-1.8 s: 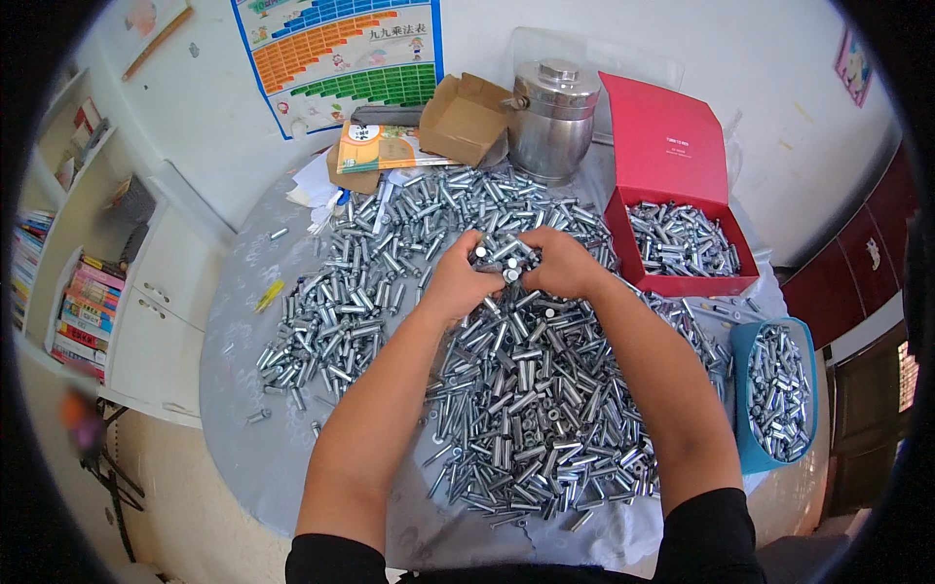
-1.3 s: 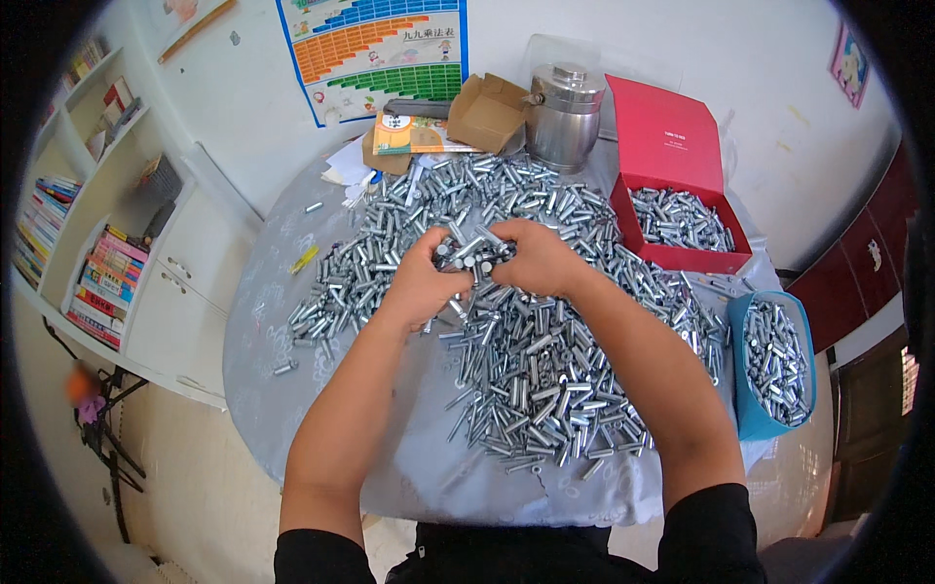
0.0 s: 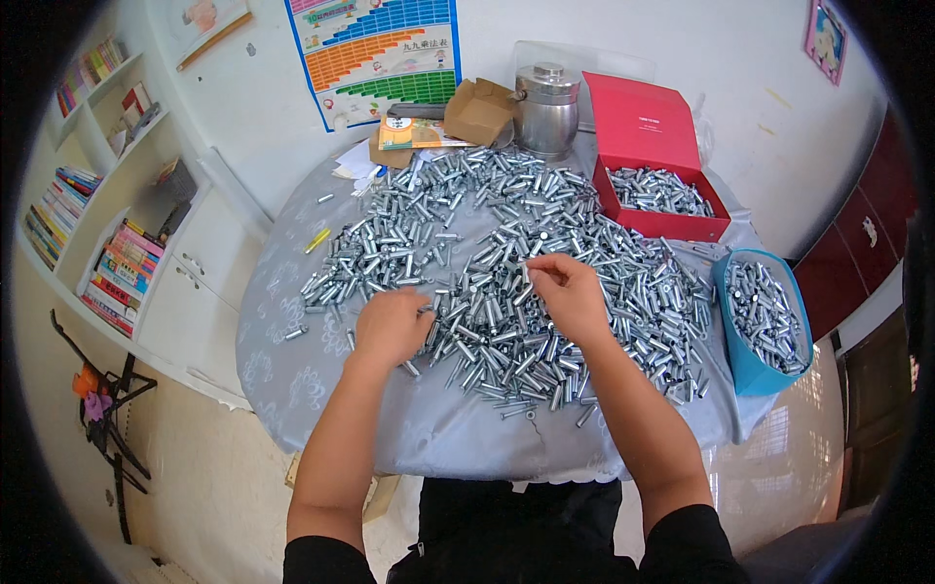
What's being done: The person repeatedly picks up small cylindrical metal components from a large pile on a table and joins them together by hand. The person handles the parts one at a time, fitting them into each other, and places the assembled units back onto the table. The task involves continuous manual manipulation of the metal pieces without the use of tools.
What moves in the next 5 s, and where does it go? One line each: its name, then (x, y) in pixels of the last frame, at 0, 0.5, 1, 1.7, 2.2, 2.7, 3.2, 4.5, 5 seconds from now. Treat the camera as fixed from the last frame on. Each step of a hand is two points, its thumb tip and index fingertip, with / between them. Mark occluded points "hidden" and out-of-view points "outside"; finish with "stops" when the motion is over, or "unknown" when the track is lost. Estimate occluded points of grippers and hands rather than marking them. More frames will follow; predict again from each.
left hand: (428, 318)/(429, 299) (494, 324)/(496, 298) (502, 309)/(496, 296) (524, 296)/(524, 281) (523, 305)/(526, 294) (522, 305)/(525, 293) (523, 302)/(526, 289) (523, 300)/(526, 290) (515, 288)/(518, 301)
right hand: (535, 275)/(530, 268) (553, 284)/(550, 279) (558, 296)/(556, 288) (559, 290)/(551, 306) (556, 292)/(552, 305) (556, 291)/(549, 290) (554, 294)/(549, 285) (558, 289)/(550, 291) (556, 295)/(554, 275)

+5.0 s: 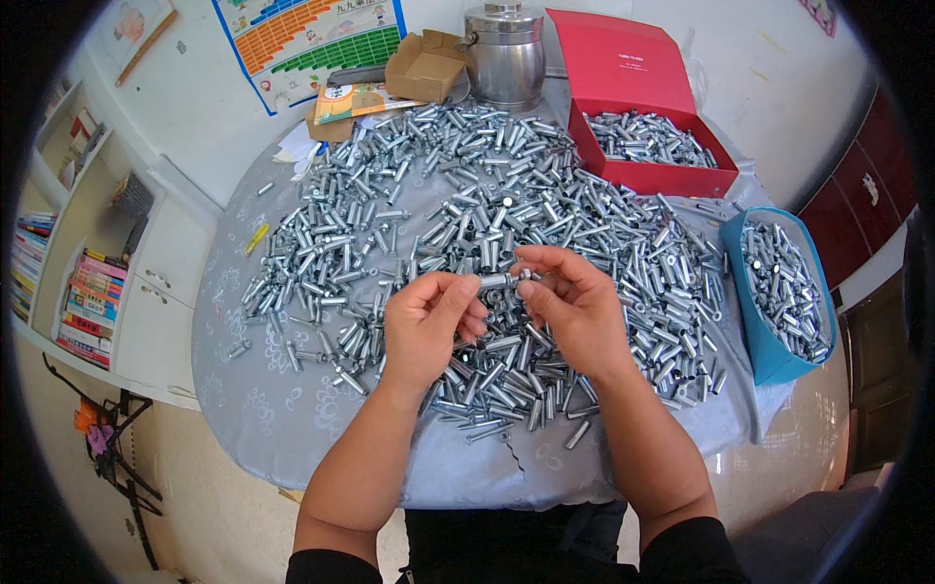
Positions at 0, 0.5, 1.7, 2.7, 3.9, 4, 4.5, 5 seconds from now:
left hand: (468, 280)/(475, 295) (475, 284)/(483, 290) (477, 290)/(473, 281) (453, 355)/(456, 336) (483, 300)/(488, 287) (482, 298)/(487, 288) (478, 293)/(483, 284) (479, 290)/(484, 281)
right hand: (524, 284)/(521, 256) (512, 298)/(514, 270) (588, 238)/(583, 226) (574, 248)/(563, 244) (524, 279)/(518, 293) (523, 285)/(516, 289) (521, 284)/(515, 288) (529, 274)/(520, 270)

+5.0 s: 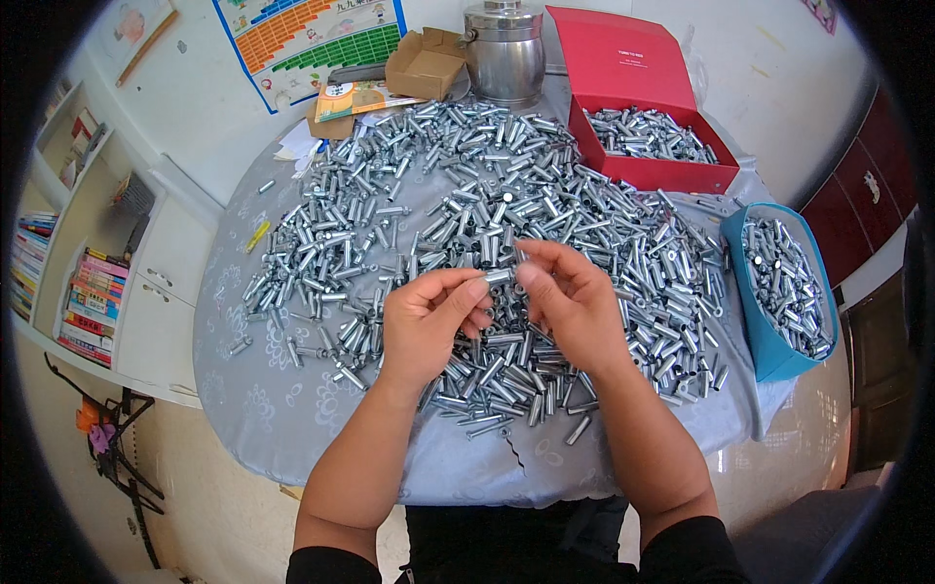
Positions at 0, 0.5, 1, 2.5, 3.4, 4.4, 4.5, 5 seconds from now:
right hand: (527, 268)/(519, 265) (520, 278)/(517, 260) (519, 277)/(514, 266) (521, 278)/(511, 268) (511, 292)/(510, 259) (533, 272)/(535, 246) (526, 281)/(524, 259) (540, 262)/(535, 260)

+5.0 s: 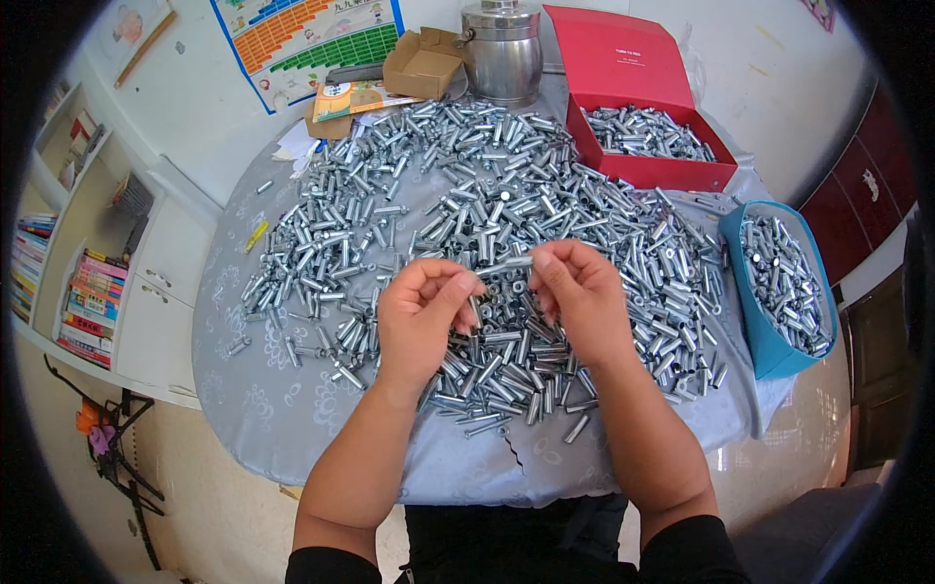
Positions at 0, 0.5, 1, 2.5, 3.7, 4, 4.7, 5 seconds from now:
left hand: (468, 280)/(467, 274) (466, 277)/(465, 264) (451, 341)/(455, 323) (449, 370)/(449, 350) (472, 289)/(480, 280) unknown
right hand: (538, 260)/(533, 258) (527, 274)/(522, 272) (603, 230)/(626, 199) (559, 248)/(547, 240) (510, 289)/(507, 278) (516, 283)/(512, 271) stops

